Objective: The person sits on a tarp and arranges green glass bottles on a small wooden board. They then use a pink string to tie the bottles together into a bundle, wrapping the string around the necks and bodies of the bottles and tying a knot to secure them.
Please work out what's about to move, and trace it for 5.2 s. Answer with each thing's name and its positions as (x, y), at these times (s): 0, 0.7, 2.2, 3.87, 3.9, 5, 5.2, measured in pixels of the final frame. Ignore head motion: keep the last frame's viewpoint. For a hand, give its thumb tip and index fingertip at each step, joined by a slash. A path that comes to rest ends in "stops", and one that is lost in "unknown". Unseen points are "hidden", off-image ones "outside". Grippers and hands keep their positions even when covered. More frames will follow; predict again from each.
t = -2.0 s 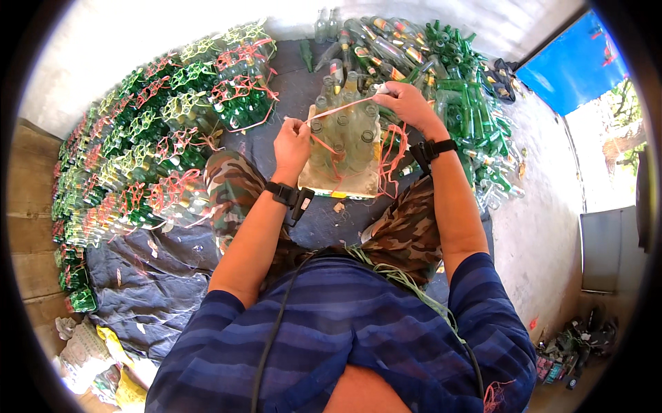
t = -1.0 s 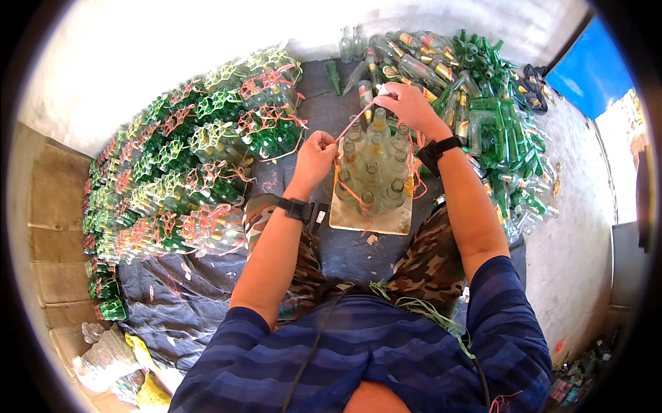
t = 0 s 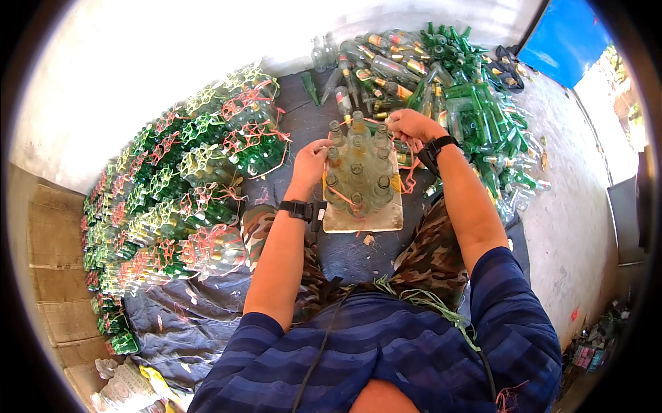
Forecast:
pink plastic string: (398, 147) (412, 162) (427, 204) (407, 210) (408, 208) (394, 153) (393, 151)
left hand: (327, 150)/(331, 144) (416, 186)/(415, 173) (414, 197)/(418, 192) (407, 220)/(412, 221) (410, 223)/(415, 224) (319, 161)/(320, 158) (324, 141)/(324, 137)
right hand: (389, 127)/(397, 133) (414, 161)/(411, 166) (464, 221)/(463, 227) (521, 169)/(527, 163) (506, 167)/(509, 162) (390, 136)/(396, 141) (391, 135)/(394, 141)

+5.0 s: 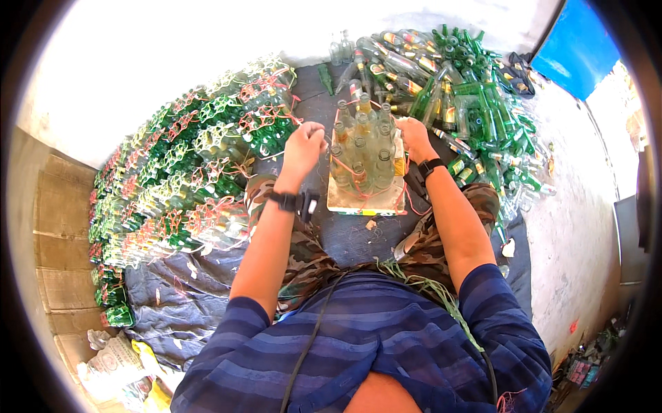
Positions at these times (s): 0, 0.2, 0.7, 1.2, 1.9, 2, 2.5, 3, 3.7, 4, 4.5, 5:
pink plastic string: (397, 134) (397, 134) (398, 123) (398, 130) (394, 151) (393, 154) (392, 161) (377, 169) (345, 152) (348, 153) (376, 163) (373, 173)
left hand: (326, 135)/(327, 134) (332, 119)/(333, 117) (340, 120)/(339, 116) (359, 167)/(356, 156) (362, 175)/(356, 170) (362, 174)/(356, 169) (366, 174)/(357, 165) (368, 174)/(360, 158) (368, 174)/(366, 161) (376, 171)/(368, 160) (373, 171)/(367, 158) (367, 172)/(363, 159)
right hand: (395, 120)/(400, 126) (396, 120)/(399, 125) (403, 123)/(402, 125) (406, 133)/(405, 137) (396, 159)/(398, 162) (395, 161)/(397, 164) (386, 174)/(390, 173) (377, 186)/(380, 182) (356, 173)/(357, 172) (354, 157)/(356, 150) (378, 162)/(385, 164) (379, 177)/(378, 180)

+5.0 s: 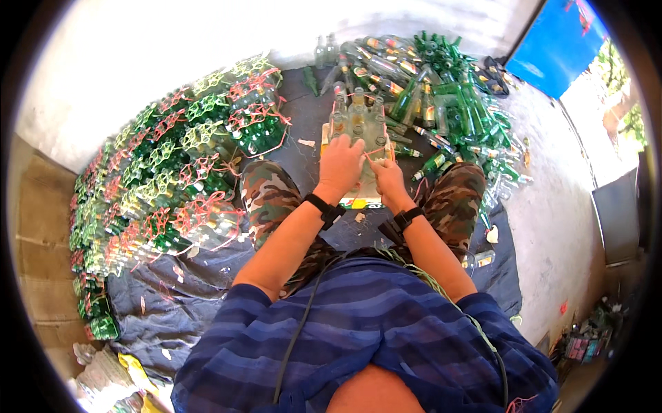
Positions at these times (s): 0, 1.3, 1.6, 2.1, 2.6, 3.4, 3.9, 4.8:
left hand: (365, 156)/(361, 144) (366, 162)/(366, 164) (362, 162)/(359, 160) (365, 153)/(357, 153) (355, 145)/(354, 144) (348, 133)/(345, 131) (345, 132)/(343, 130) (355, 122)/(356, 123)
right hand: (374, 164)/(373, 167) (368, 168)/(371, 180) (373, 163)/(380, 173) (391, 173)/(394, 174) (389, 173)/(389, 172) (380, 179)/(381, 184) (427, 135)/(429, 136) (392, 176)/(401, 177)

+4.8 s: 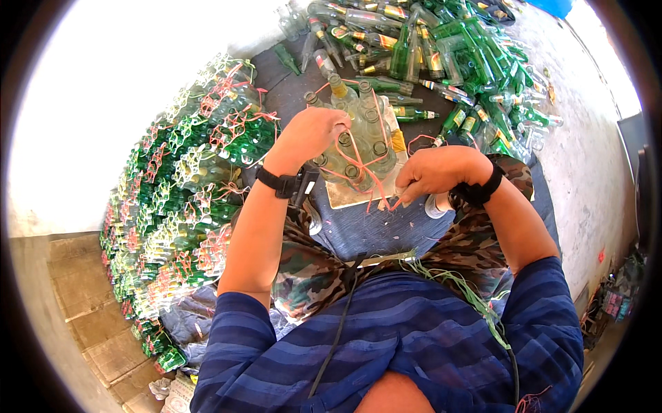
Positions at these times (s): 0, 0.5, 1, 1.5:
right hand: (406, 199)/(418, 192) (390, 192)/(391, 204) (394, 174)/(402, 173) (394, 171)/(408, 171)

